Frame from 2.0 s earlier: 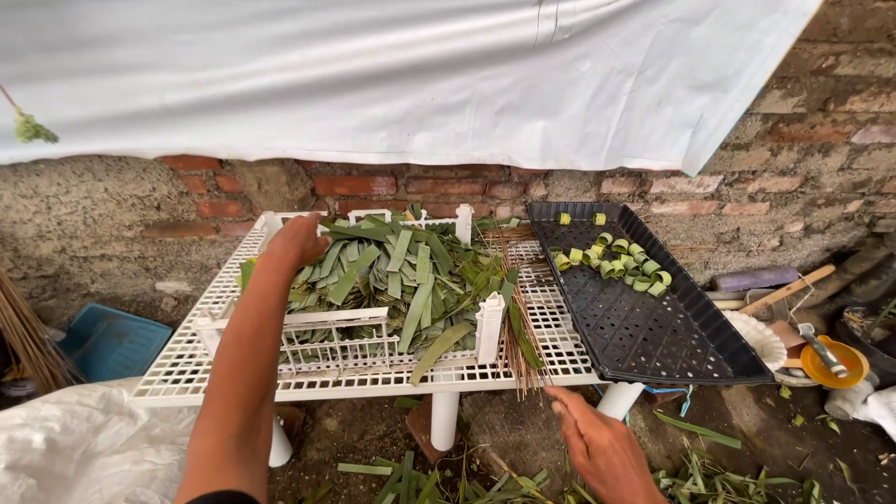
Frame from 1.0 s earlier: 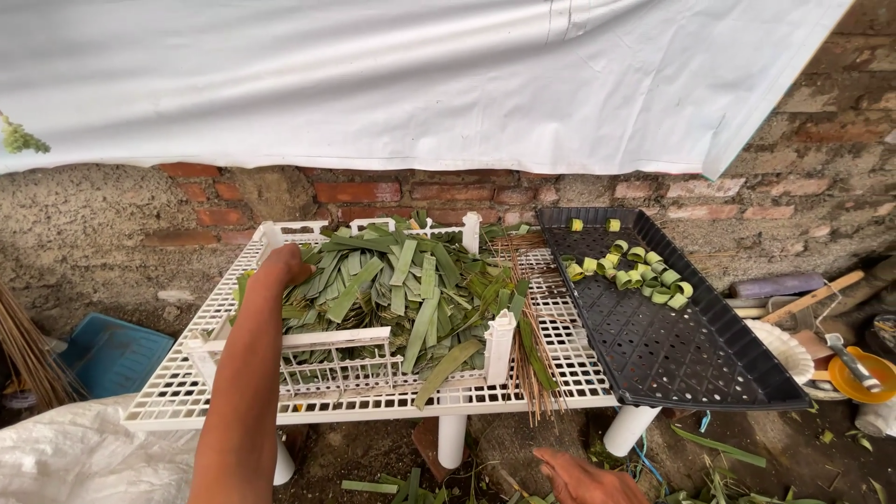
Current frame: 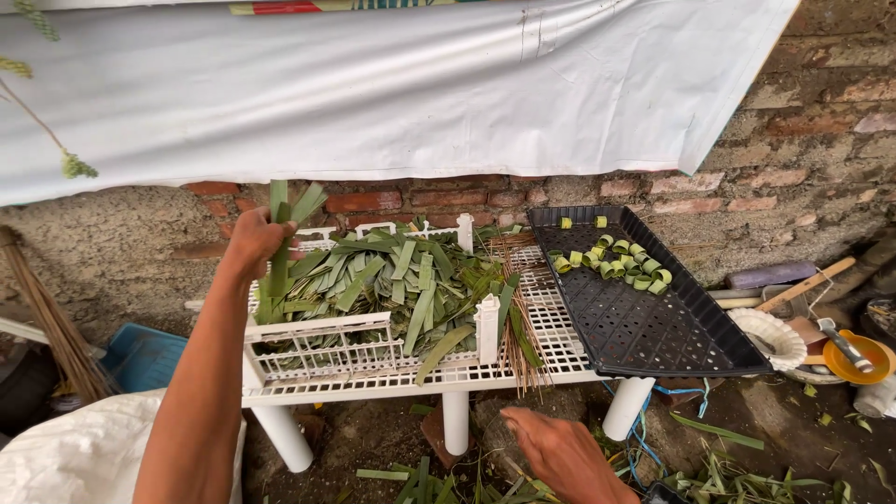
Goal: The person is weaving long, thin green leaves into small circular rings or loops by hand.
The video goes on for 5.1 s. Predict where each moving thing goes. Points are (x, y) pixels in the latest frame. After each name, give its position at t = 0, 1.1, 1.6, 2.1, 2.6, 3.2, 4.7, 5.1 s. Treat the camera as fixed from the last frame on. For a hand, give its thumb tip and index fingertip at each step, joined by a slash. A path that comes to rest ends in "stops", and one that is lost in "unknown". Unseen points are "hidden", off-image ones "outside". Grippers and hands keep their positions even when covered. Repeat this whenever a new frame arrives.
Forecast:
bunch of green leaf strips: (281, 224) (491, 400) (478, 428) (487, 429) (457, 444) (455, 455) (445, 422) (446, 436)
thin brown stick: hidden (511, 487) (530, 498) (535, 500) outside hidden outside (517, 480)
left hand: (293, 229)/(292, 227) (397, 417)/(423, 404) (419, 457)/(434, 453) (410, 420)/(427, 429) (460, 435)/(460, 433) (455, 460)/(458, 425) (450, 409)/(471, 387) (464, 432)/(473, 416)
right hand: (516, 430)/(501, 411) (476, 384)/(487, 400) (467, 436)/(461, 419) (482, 436)/(477, 424) (459, 442)/(457, 434) (455, 443)/(452, 436) (567, 496)/(577, 469) (516, 418)/(513, 400)

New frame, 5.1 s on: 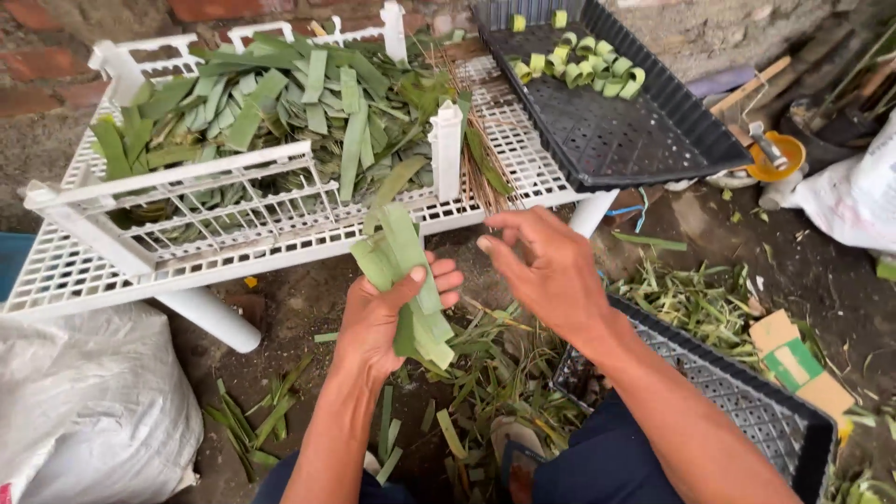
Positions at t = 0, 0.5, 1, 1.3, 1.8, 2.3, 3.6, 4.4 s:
bunch of green leaf strips: (405, 284) (414, 295) (372, 283) (371, 276) (408, 281) (427, 286) (399, 271) (391, 268)
green leaf strip for a ring: hidden (454, 253) (391, 240) (406, 237) (453, 268) (475, 278) (452, 287) (441, 290)
thin brown stick: (497, 314) hidden hidden hidden hidden hidden (479, 317) (482, 325)
left hand: (426, 275)/(433, 257) (449, 283)/(446, 273) (393, 255)/(397, 240) (402, 261)/(405, 252) (446, 284)/(452, 279) (473, 309)/(471, 298) (448, 280)/(439, 270) (438, 288)/(433, 284)
right hand: (490, 248)/(484, 227) (469, 256)/(457, 198) (445, 372)/(435, 372) (441, 344)/(433, 344) (474, 252)/(453, 235) (491, 249)/(471, 238) (465, 282)/(456, 279) (459, 266)/(440, 268)

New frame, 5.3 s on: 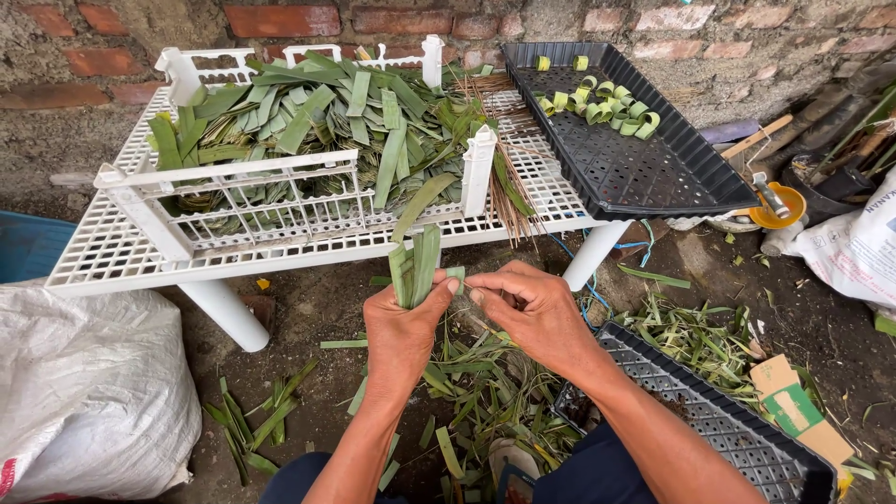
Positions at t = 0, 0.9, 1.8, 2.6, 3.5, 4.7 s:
bunch of green leaf strips: (416, 273) (437, 285) (410, 274) (423, 281) (426, 284) (413, 284)
green leaf strip for a ring: (455, 277) (458, 276) (456, 280) (470, 289) (472, 289) (474, 275)
thin brown stick: (487, 329) hidden hidden (507, 335) stops
left hand: (457, 283)/(449, 271) (455, 288)/(457, 278) (455, 285)/(454, 274) (466, 299)/(469, 288) (466, 301)/(470, 287) (449, 285)/(451, 271)
right hand: (480, 293)/(465, 276) (481, 296)/(462, 275) (479, 290)/(465, 278) (493, 285)/(476, 284) (488, 289)/(478, 284) (492, 274)/(487, 271)

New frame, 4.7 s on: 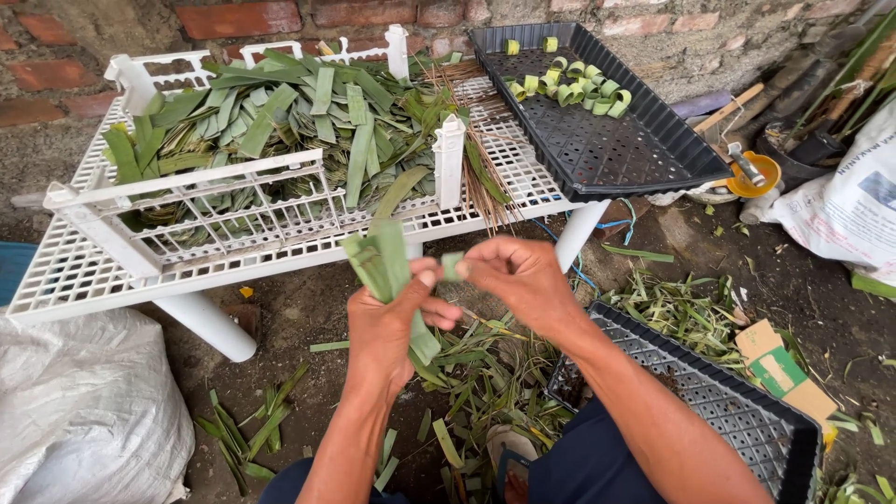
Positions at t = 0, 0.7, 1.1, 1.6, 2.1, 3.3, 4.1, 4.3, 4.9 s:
bunch of green leaf strips: (391, 280) (423, 280) (411, 283) (427, 284) (385, 271) (404, 273) (393, 269) (393, 270) (384, 269)
green leaf strip for a ring: hidden hidden (450, 254) (467, 276) (441, 276) (446, 287) (435, 276) (435, 277) (429, 271)
thin brown stick: (493, 328) hidden hidden hidden hidden hidden (471, 318) (473, 318) (480, 324)
left hand: (427, 277)/(429, 263) (443, 277)/(451, 263) (447, 286)/(449, 288) (464, 294)/(466, 306) (425, 267)/(420, 266) (448, 284)/(436, 286) (439, 276)/(429, 277) (439, 274)/(429, 272) (430, 272)/(423, 267)
right hand: (469, 263)/(464, 261) (494, 237)/(489, 209) (470, 248)/(454, 232) (481, 241)/(470, 236) (452, 276)/(445, 267) (459, 279)/(450, 276) (460, 272)/(448, 261) (480, 263)/(449, 254) (461, 283)/(450, 266)

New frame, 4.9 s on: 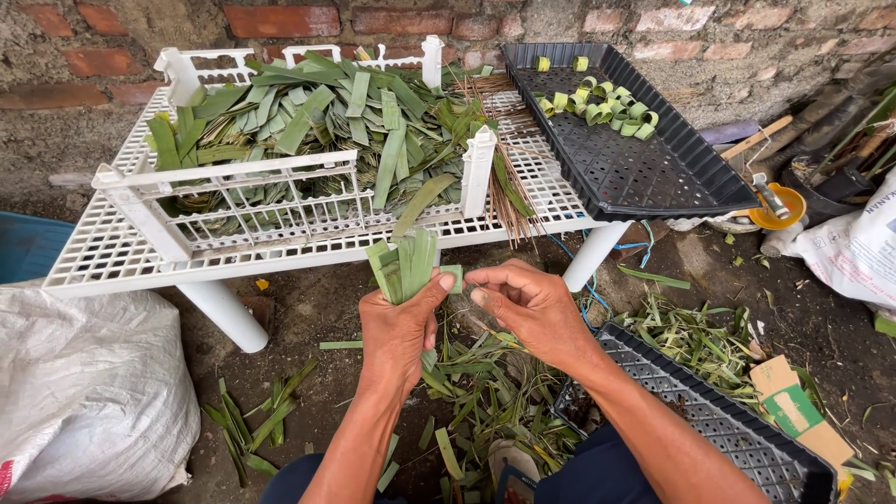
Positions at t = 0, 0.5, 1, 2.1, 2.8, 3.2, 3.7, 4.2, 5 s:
bunch of green leaf strips: (406, 273) (416, 275) (437, 287) (444, 295) (417, 285) (414, 284) (418, 285) (420, 286) (430, 285)
green leaf strip for a ring: (451, 279) (457, 279) (462, 279) (465, 291) (463, 287) (463, 286) (464, 291) (464, 295) (462, 287)
left hand: (452, 279)/(445, 275) (456, 284)/(449, 278) (458, 287)/(461, 287) (459, 295)/(463, 289) (456, 296)/(462, 286) (453, 295)/(461, 282) (453, 300)/(465, 289) (454, 303)/(465, 292) (460, 300)/(462, 288)

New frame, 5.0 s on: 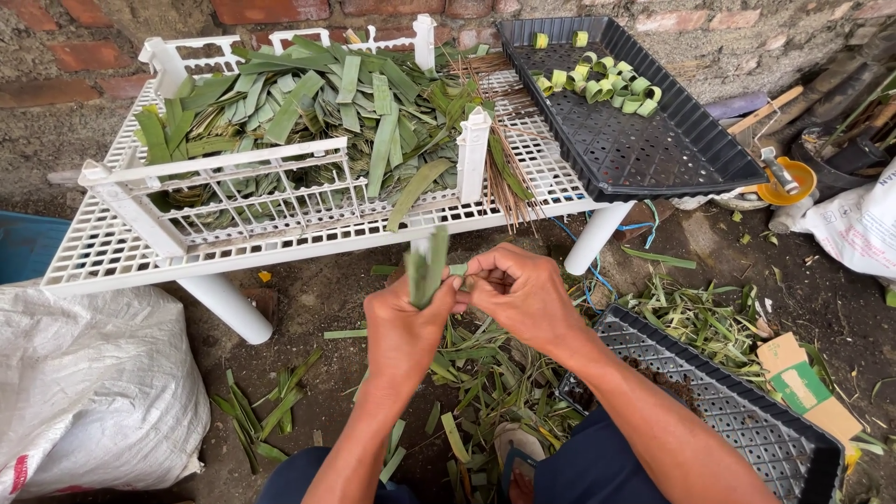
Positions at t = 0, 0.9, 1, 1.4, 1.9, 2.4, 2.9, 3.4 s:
bunch of green leaf strips: (426, 273) (432, 277) (404, 275) (406, 275) (398, 274) (411, 271) (412, 269) (425, 270)
green leaf strip for a ring: (458, 274) (454, 267) (450, 274) (451, 270) (443, 265) (454, 267) (480, 258) (643, 117)
left hand: (457, 288)/(459, 275) (447, 283)/(454, 275) (445, 283)/(448, 278) (451, 274)/(446, 269) (441, 269)/(440, 265) (451, 273)/(451, 263) (449, 267)/(453, 255) (426, 254)/(443, 227)
right hand: (472, 282)/(465, 276) (466, 269)/(457, 263) (469, 268)/(458, 263) (477, 262)/(459, 262) (485, 254)/(477, 235) (480, 258)/(472, 251) (495, 254)/(488, 252) (593, 192)/(580, 168)

